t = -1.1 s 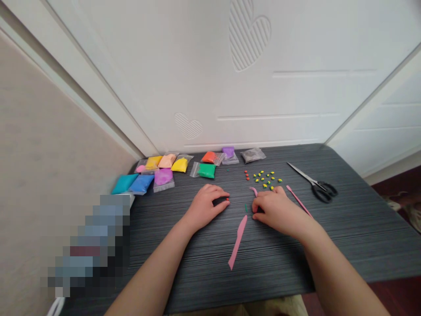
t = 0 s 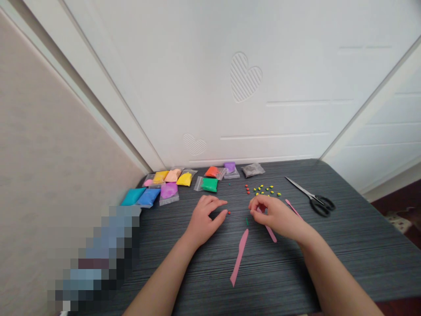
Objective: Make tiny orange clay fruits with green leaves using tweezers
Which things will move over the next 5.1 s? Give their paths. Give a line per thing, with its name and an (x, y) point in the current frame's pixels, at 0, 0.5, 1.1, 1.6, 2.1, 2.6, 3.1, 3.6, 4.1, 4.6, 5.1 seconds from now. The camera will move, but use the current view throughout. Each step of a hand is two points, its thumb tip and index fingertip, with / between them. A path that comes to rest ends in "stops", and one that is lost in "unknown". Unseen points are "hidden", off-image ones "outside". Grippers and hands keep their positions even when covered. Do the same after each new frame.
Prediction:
tiny orange clay fruit: (229, 212) (229, 212) (229, 212) (229, 212) (229, 212) (229, 212) (229, 211) (228, 209) (228, 207) (228, 173) (218, 205)
pink plastic clay knife: (239, 256) (239, 256) (239, 256) (242, 249) (255, 243) (260, 222) (255, 233) stops
left hand: (225, 211)/(228, 204) (225, 212)/(228, 205) (232, 220)/(236, 212) (241, 288)/(250, 264) (271, 296)/(265, 258) (288, 263)/(267, 231) (237, 216)/(236, 206) (229, 211)/(231, 209) (228, 209)/(230, 204) (228, 174)/(230, 171) (218, 207)/(219, 202)
right hand: (255, 213)/(253, 214) (261, 203)/(258, 193) (272, 197)/(270, 194) (275, 195)/(271, 184) (277, 190)/(274, 181) (273, 189)/(272, 180) (263, 194)/(261, 186) (253, 200)/(250, 192) (247, 209)/(245, 197) (252, 203)/(250, 193) (248, 210)/(246, 196)

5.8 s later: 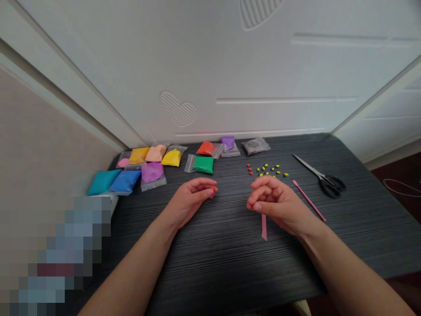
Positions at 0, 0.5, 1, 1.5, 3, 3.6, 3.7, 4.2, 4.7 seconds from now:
right hand: (255, 207)/(254, 186) (257, 201)/(255, 185) (257, 206)/(257, 185) (241, 206)/(233, 201) (244, 213)/(235, 212) (245, 213)/(237, 213) (245, 213)/(236, 212) (244, 213)/(235, 211) (243, 208)/(236, 207)

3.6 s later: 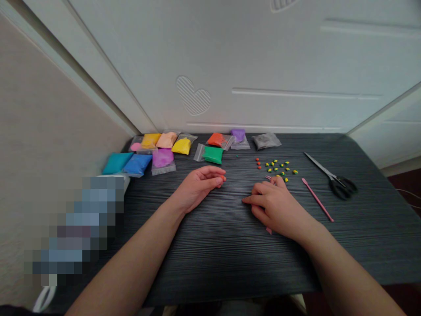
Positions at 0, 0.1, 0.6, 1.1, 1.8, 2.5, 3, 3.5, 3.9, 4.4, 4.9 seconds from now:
left hand: (223, 182)/(224, 172) (223, 181)/(224, 172) (222, 181)/(223, 173) (222, 182)/(224, 173) (221, 180)/(222, 176) (221, 181)/(220, 174) (214, 172)/(217, 174) (218, 176)/(217, 171) stops
right hand: (251, 205)/(243, 204) (251, 204)/(242, 203) (251, 204)/(242, 202) (249, 200)/(243, 198) (251, 192)/(244, 189) (255, 185)/(248, 185) (258, 183)/(252, 184) (258, 182)/(253, 183) (251, 187)/(254, 189) (252, 211)/(242, 197) (254, 209)/(246, 198)

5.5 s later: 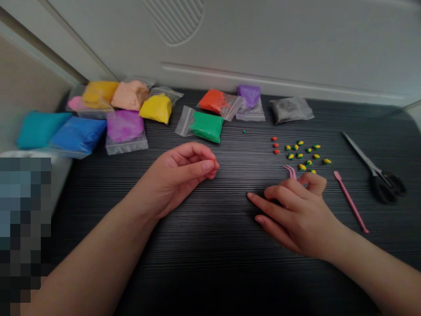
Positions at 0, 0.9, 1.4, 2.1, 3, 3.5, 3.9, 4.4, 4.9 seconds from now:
tiny green clay leaf piece: hidden hidden hidden hidden hidden (249, 185) (242, 186) (251, 184) (261, 181)
left hand: (213, 167)/(213, 159) (213, 166)/(213, 159) (214, 167)/(214, 159) (214, 167)/(214, 159) (214, 167)/(214, 159) (218, 173)/(218, 162) (219, 169)/(222, 160) stops
right hand: (261, 220)/(250, 198) (261, 216)/(250, 191) (258, 218)/(246, 197) (256, 221)/(243, 198) (258, 218)/(246, 196) (263, 199)/(252, 190) (254, 194)/(244, 191) (268, 191)/(266, 191) (278, 189)/(276, 190)

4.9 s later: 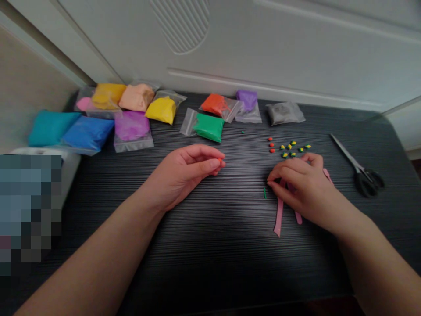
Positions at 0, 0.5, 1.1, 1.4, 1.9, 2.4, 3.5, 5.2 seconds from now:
tiny orange clay fruit: (220, 162) (221, 162) (221, 163) (221, 163) (222, 163) (220, 152) hidden hidden
tiny green clay leaf piece: (258, 177) (266, 175) (271, 185) (273, 190) (270, 196) hidden hidden hidden
left hand: (220, 165)/(223, 157) (220, 165)/(221, 157) (221, 166)/(222, 157) (220, 167)/(221, 158) (220, 166)/(221, 158) (220, 159)/(220, 145) unknown
right hand: (274, 183)/(271, 185) (277, 184)/(268, 180) (281, 188)/(280, 185) (288, 197)/(292, 177) (295, 202)/(296, 185) (297, 198)/(304, 178) unknown

